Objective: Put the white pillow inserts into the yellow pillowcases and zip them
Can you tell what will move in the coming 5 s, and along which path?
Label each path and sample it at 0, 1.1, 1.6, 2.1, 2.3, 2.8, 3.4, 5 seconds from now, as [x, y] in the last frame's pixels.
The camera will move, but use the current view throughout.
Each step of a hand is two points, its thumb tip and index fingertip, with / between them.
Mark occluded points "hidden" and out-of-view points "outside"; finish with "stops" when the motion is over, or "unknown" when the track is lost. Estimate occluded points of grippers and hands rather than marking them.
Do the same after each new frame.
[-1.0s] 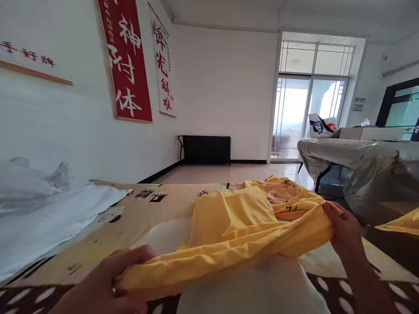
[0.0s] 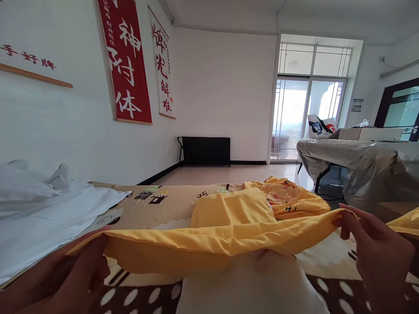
yellow cartoon pillowcase: [232, 231] [232, 219] [232, 213] stops
white pillow insert: [252, 286] [252, 286] [252, 286] [247, 277] [234, 258] [236, 260] [243, 238] [238, 256]
right hand: [343, 210]/[344, 203] [285, 228]/[285, 218] [282, 217]/[288, 230] [286, 214]/[287, 227] [314, 239]/[283, 223] [263, 240]/[263, 238] [285, 213]/[284, 213] [261, 288]/[246, 291]

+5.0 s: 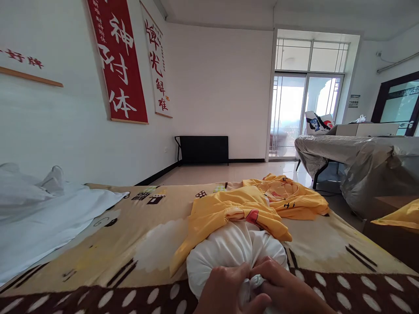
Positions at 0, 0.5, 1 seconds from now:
right hand: [259, 285]/[245, 289] [260, 300]/[253, 309] [256, 282]/[249, 280]

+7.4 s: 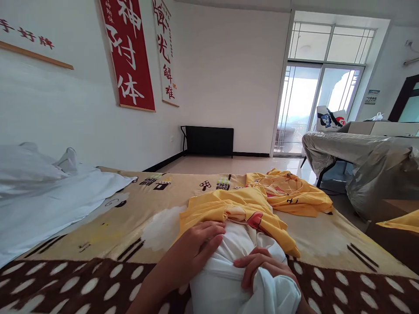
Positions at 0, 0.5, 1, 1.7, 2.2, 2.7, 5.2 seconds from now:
yellow cartoon pillowcase: [232, 208] [235, 207] [229, 214] [234, 213] [234, 213] [230, 217] [238, 207]
white pillow insert: [241, 262] [257, 265] [252, 267] [243, 267] [244, 268] [254, 271] [249, 268]
left hand: [221, 237]/[228, 236] [232, 241]/[243, 243] [241, 257]/[234, 269] [214, 226]/[219, 217] [214, 235]/[223, 226] [240, 247]/[242, 226] [234, 245]/[249, 232]

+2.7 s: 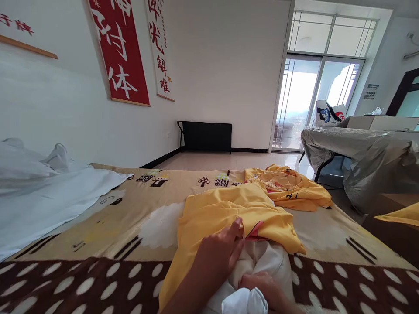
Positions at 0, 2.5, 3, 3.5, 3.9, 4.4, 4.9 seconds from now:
yellow cartoon pillowcase: [230, 214] [239, 204] [233, 203] [234, 207] [238, 200] [237, 201] [235, 202]
white pillow insert: [255, 269] [251, 266] [247, 259] [247, 265] [247, 258] [242, 257] [239, 259]
left hand: [240, 244]/[243, 223] [235, 243]/[250, 229] [230, 238]/[239, 230] [240, 254]/[254, 252] [219, 234]/[233, 220] [211, 234]/[215, 221] [209, 223]/[216, 217]

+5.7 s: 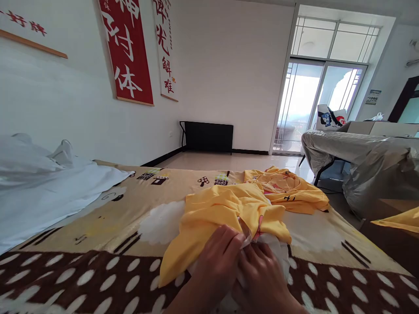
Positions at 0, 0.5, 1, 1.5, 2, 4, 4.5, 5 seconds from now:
yellow cartoon pillowcase: [226, 211] [230, 214] [236, 223] [234, 202] [224, 186] [256, 145] [257, 264] outside
white pillow insert: [245, 260] [248, 258] [250, 263] [245, 250] [232, 227] [227, 196] [247, 269] [221, 280]
left hand: [238, 243]/[245, 243] [249, 262]/[252, 274] [272, 280]/[269, 292] [229, 232]/[238, 230] [190, 210]/[192, 203] [111, 126]/[144, 107] [177, 191]/[183, 195] [166, 264]/[168, 265]
right hand: [236, 274]/[231, 257] [245, 246]/[237, 224] [257, 262]/[252, 241] [247, 247]/[244, 223] [257, 244]/[264, 214] [241, 161]/[242, 143] [286, 222]/[274, 209] [301, 268]/[307, 277]

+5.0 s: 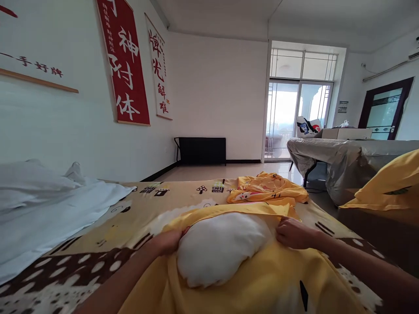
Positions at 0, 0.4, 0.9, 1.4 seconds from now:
yellow cartoon pillowcase: [262, 275] [254, 225] [232, 252] [226, 237]
white pillow insert: [223, 247] [214, 170] [205, 209] [210, 198]
left hand: [183, 239]/[184, 241] [163, 172]/[161, 173] [154, 195]/[155, 194] [159, 192]/[163, 190]
right hand: [277, 234]/[283, 241] [271, 180]/[280, 192] [260, 203]/[273, 212] [277, 183]/[294, 195]

